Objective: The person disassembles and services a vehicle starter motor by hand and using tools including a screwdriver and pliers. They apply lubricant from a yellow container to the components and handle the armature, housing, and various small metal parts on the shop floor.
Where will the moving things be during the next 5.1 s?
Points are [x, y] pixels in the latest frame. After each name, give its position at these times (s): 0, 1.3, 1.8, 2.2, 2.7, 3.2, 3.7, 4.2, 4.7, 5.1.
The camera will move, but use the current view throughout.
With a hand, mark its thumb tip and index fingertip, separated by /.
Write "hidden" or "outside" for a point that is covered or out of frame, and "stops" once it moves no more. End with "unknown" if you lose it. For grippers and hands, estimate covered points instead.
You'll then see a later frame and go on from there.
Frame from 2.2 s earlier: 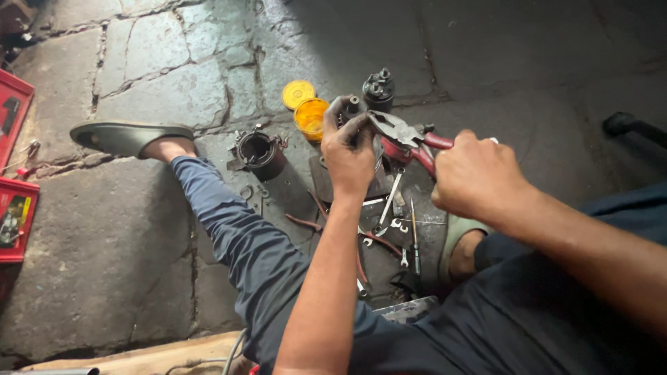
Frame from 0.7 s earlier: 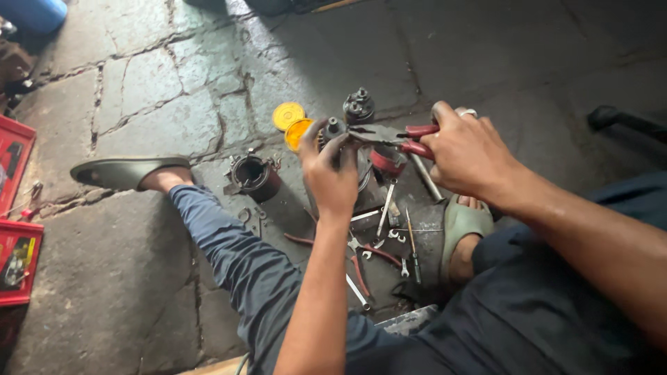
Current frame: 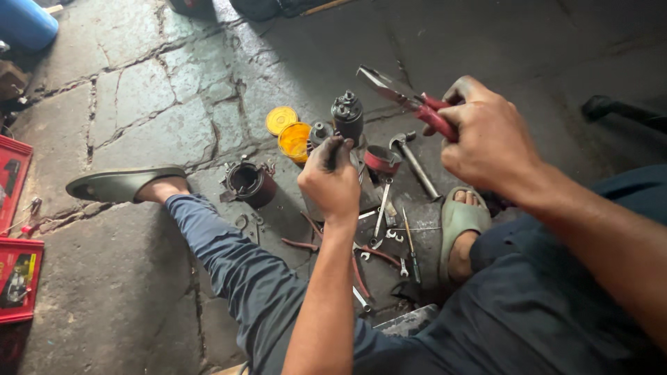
red-handled combination pliers: [414, 103] [408, 117] [430, 85] [403, 175] [376, 198] [371, 185] [376, 166] [375, 183] [383, 186] [379, 190]
long thin metal through-bolt: [349, 145] [352, 144] hidden hidden hidden hidden [364, 156] [365, 151] stops
starter motor with exposed armature: [328, 156] [328, 156] [328, 156] [328, 156] [328, 156] [337, 167] [333, 169] stops
left hand: [345, 142]/[338, 139] [347, 147]/[346, 137] [353, 147]/[351, 137] [351, 147]/[346, 140] [305, 136]/[301, 134] [316, 163]/[323, 161] [315, 177]/[312, 175] [364, 134]/[354, 122] [367, 131]/[358, 127] [364, 133]/[358, 127]
right hand: [445, 138]/[431, 127] [447, 154]/[431, 133] [423, 154]/[428, 128] [380, 208]/[402, 199] [336, 210]/[352, 203] [342, 200]/[356, 183] [351, 187]/[363, 171] [353, 207]/[353, 205] [357, 213]/[360, 207] [355, 216]/[359, 207]

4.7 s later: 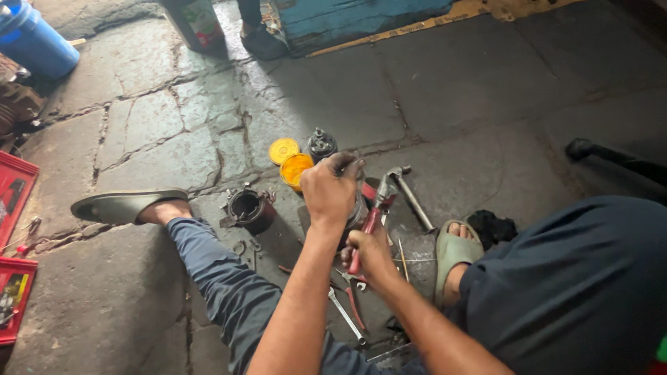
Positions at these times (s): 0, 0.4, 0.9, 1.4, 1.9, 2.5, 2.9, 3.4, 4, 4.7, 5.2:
red-handled combination pliers: [375, 213] [371, 216] [409, 180] [385, 154] [377, 149] [373, 150] [372, 163] [378, 150] [395, 135] [393, 141] [394, 141]
long thin metal through-bolt: [361, 175] [357, 177] [356, 176] [351, 179] [345, 167] [347, 168] [348, 169] [353, 168] [355, 167] stops
left hand: [360, 160]/[352, 156] [357, 162]/[352, 156] [356, 164]/[347, 153] [355, 176]/[345, 158] [351, 163]/[309, 146] [351, 166]/[309, 142] [350, 170]/[326, 141] [352, 166]/[294, 128] [355, 162]/[324, 134] [359, 162]/[348, 155] [357, 162]/[353, 153]
right hand: [349, 238]/[353, 232] [348, 241]/[352, 233] [384, 202]/[405, 189] [392, 173]/[398, 144] [390, 183]/[388, 151] [386, 182]/[384, 149] [391, 186]/[384, 153] [391, 178]/[387, 143] [397, 170]/[407, 145] stops

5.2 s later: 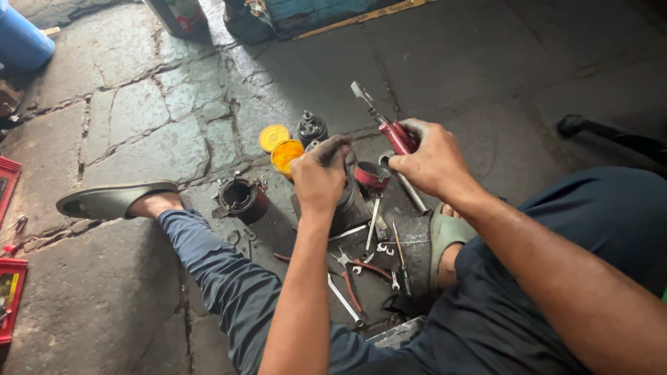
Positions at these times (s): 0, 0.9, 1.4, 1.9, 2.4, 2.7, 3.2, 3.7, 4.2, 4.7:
long thin metal through-bolt: [347, 158] [352, 155] [350, 158] [349, 153] [350, 160] [346, 155] [238, 198] [221, 211] [224, 209] [331, 176]
left hand: [347, 149]/[343, 139] [352, 141]/[339, 134] [347, 146]/[338, 140] [347, 140]/[334, 145] [349, 154]/[343, 146] [343, 146]/[331, 146] [173, 220]/[182, 218] [151, 236]/[155, 228] [156, 233]/[158, 224] [324, 175]/[325, 162]

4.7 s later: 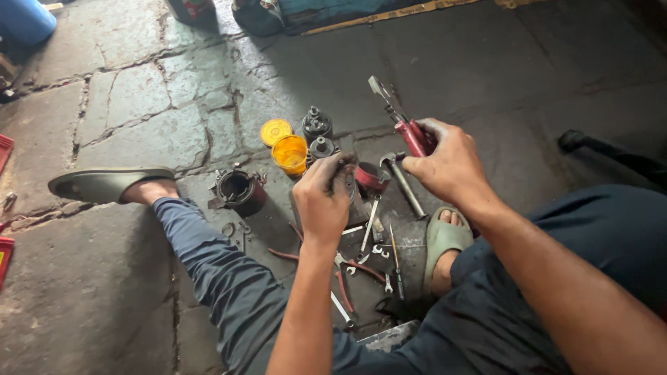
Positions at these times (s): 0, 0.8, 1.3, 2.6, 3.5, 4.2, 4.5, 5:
red-handled combination pliers: [402, 124] [402, 122] [394, 122] [391, 131] [393, 137] [430, 158] [369, 205] [361, 200]
long thin metal through-bolt: [349, 169] [356, 167] [362, 165] [360, 151] [361, 145] [359, 153] stops
left hand: [343, 168]/[345, 155] [350, 164]/[349, 151] [356, 161]/[360, 151] [354, 149]/[356, 138] [355, 143]/[355, 134] [361, 137]/[350, 133] [363, 142]/[356, 135] [359, 141]/[358, 134]
right hand: [406, 159]/[413, 131] [408, 158]/[410, 128] [401, 159]/[403, 128] [404, 161]/[401, 123] [402, 163]/[405, 131] [399, 167]/[399, 169] [354, 225]/[359, 218] [347, 226]/[352, 217]

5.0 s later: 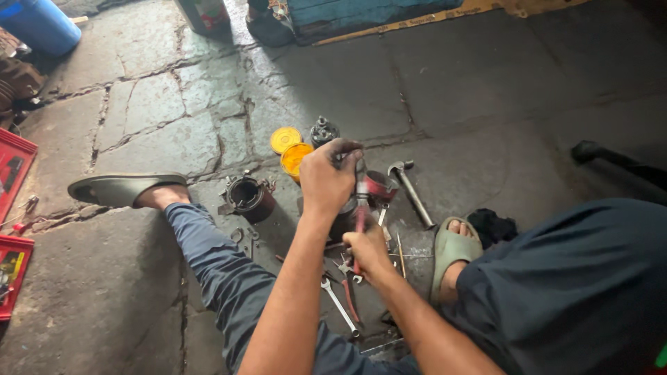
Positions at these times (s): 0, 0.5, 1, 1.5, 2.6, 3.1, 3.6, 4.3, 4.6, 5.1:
red-handled combination pliers: [362, 208] [361, 210] [356, 204] [362, 200] [364, 213] [370, 213] [375, 209] [356, 218] [407, 209] [413, 207]
right hand: [348, 235]/[353, 226] [347, 233]/[353, 225] [341, 231]/[349, 218] [346, 229]/[359, 214] [343, 235]/[349, 235] [350, 231]/[357, 227] [354, 227]/[361, 225] [343, 236]/[354, 224] [376, 212]/[379, 214] [381, 209]/[384, 211]

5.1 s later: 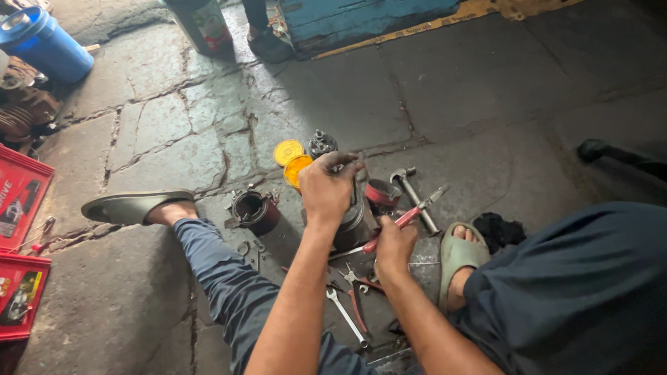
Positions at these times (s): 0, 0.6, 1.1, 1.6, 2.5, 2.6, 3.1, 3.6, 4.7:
red-handled combination pliers: [413, 214] [413, 211] [414, 212] [427, 207] [384, 205] [409, 205] [393, 202] [393, 202] [421, 198]
left hand: [359, 163]/[353, 156] [347, 166]/[356, 152] [357, 165]/[349, 155] [352, 163]/[352, 154] [351, 164]/[348, 152] [350, 163]/[347, 152] [346, 163]/[339, 149] stops
right hand: [381, 217]/[384, 218] [378, 215]/[383, 219] [379, 211]/[387, 211] [392, 201]/[402, 202] [366, 213]/[375, 212] [386, 203]/[391, 204] [369, 204]/[371, 204] [371, 209]/[377, 204] [392, 194]/[390, 198]

